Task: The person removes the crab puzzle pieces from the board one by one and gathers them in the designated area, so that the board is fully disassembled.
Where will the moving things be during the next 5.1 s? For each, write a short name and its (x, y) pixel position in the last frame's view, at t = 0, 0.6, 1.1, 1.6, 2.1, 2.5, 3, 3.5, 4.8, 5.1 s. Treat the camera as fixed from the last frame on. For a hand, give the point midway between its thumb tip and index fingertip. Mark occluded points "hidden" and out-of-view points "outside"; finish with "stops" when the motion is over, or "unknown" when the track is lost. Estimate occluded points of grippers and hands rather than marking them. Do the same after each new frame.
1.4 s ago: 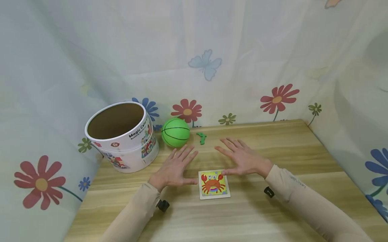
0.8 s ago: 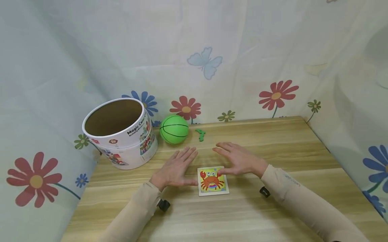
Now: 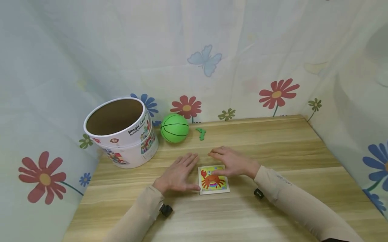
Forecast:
crab claw puzzle piece: (204, 172) (204, 172) (204, 172) (204, 172) (204, 172) (204, 172) (205, 171) (205, 171) (210, 164) (214, 161)
right hand: (206, 163) (202, 166) (201, 168) (200, 170) (200, 170) (201, 170) (201, 170) (201, 171) (204, 164) (208, 162)

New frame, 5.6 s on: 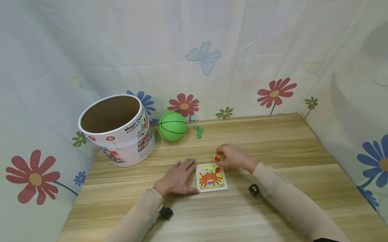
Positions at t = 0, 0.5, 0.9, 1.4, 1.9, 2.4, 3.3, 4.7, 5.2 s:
crab claw puzzle piece: (219, 158) (225, 157) (228, 159) (230, 161) (230, 161) (230, 161) (230, 161) hidden hidden
right hand: (212, 158) (219, 158) (222, 159) (224, 161) (227, 164) (225, 163) (224, 163) (208, 164) (204, 166)

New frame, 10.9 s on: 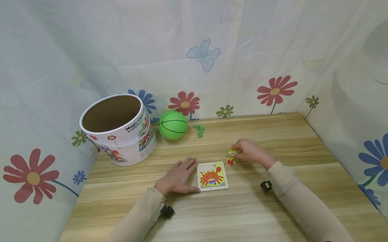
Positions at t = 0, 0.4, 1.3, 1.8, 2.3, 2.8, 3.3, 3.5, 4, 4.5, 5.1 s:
crab eyes puzzle piece: (233, 153) (237, 155) (240, 160) (240, 160) (239, 159) (242, 158) stops
right hand: (228, 152) (232, 154) (236, 158) (236, 158) (236, 158) (234, 157) (226, 158) (223, 158) (215, 163) (212, 166) (211, 166)

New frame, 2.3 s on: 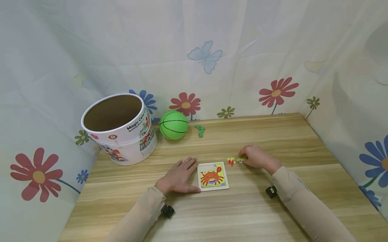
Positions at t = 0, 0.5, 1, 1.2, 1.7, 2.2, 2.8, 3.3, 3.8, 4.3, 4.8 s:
crab claw puzzle piece: (219, 168) (219, 168) (219, 168) (219, 168) (219, 168) (219, 168) (219, 167) (219, 167) (220, 166) (221, 162) (228, 156)
right hand: (236, 159) (234, 157) (226, 158) (223, 159) (215, 163) (213, 167) (211, 166) (212, 167) (212, 167) (213, 163) (219, 156)

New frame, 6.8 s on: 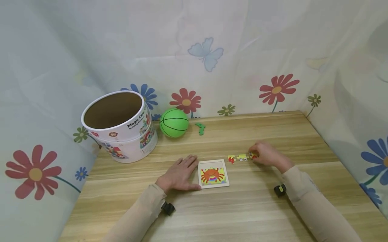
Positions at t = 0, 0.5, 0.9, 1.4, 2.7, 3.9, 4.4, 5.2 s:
right hand: (246, 155) (246, 156) (245, 156) (240, 156) (214, 159) (201, 170) (201, 173) (201, 173)

